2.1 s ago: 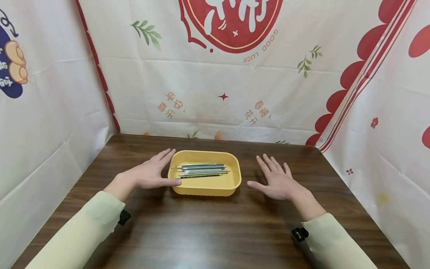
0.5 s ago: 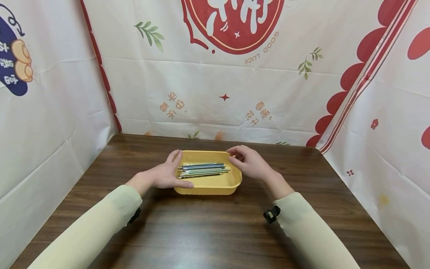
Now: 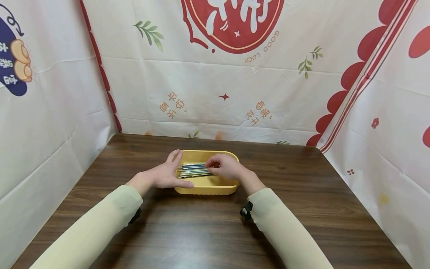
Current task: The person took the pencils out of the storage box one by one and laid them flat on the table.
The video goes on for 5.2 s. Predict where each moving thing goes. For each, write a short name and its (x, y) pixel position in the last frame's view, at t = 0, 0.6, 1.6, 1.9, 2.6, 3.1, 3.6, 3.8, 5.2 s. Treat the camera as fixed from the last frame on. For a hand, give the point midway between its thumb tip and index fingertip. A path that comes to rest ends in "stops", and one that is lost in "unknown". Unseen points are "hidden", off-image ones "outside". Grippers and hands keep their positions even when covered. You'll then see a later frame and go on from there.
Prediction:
black patterned pencil: (201, 176) (201, 176) (202, 176) (204, 171) (222, 156) (243, 150) (258, 153) (259, 154) (264, 163)
right hand: (214, 170) (214, 177) (213, 176) (210, 172) (231, 157) (251, 150) (265, 152) (266, 154) (269, 163)

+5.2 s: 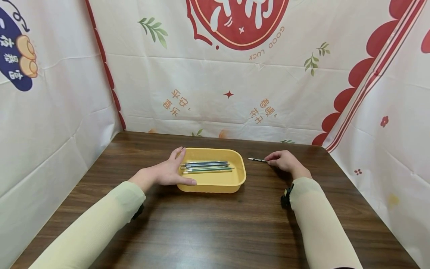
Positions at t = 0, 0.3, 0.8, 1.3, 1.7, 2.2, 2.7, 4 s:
right hand: (274, 162) (274, 161) (274, 161) (273, 157) (267, 153) (246, 150) (226, 155) (214, 175)

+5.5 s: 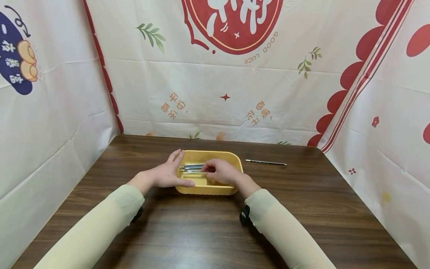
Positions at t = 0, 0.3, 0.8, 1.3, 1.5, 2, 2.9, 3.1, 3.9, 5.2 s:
yellow pencil: (206, 173) (207, 165) (220, 157) (249, 153) (259, 154) (265, 167) stops
right hand: (211, 175) (211, 169) (227, 158) (255, 153) (265, 155) (271, 166) (271, 164) (271, 164) (263, 160) (213, 165)

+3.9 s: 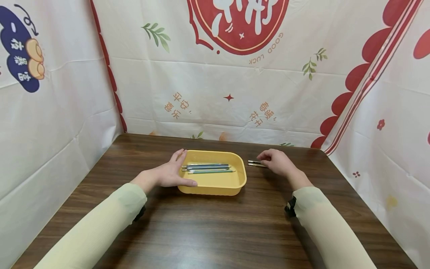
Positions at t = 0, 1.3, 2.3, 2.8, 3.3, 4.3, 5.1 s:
teal pencil: (212, 172) (212, 172) (210, 174) (210, 171) (210, 169) (223, 156) (257, 156)
right hand: (266, 161) (216, 165) (216, 174) (216, 173) (215, 171) (228, 157) (262, 156)

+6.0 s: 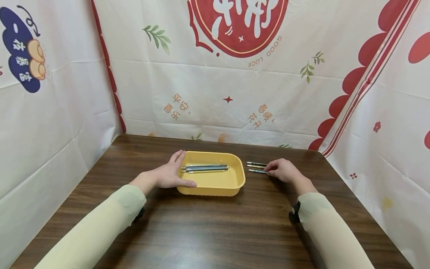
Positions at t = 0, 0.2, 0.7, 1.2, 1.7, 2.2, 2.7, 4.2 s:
right hand: (273, 172) (273, 171) (272, 170) (271, 168) (259, 162) (237, 158) (217, 159) (212, 174)

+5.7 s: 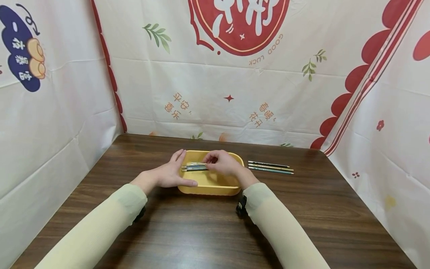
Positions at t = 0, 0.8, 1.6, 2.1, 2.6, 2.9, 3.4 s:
olive green pencil: (210, 164) (247, 155) (272, 173) stops
right hand: (211, 165) (247, 155) (272, 173) (270, 174) (269, 173) (269, 173) (267, 167)

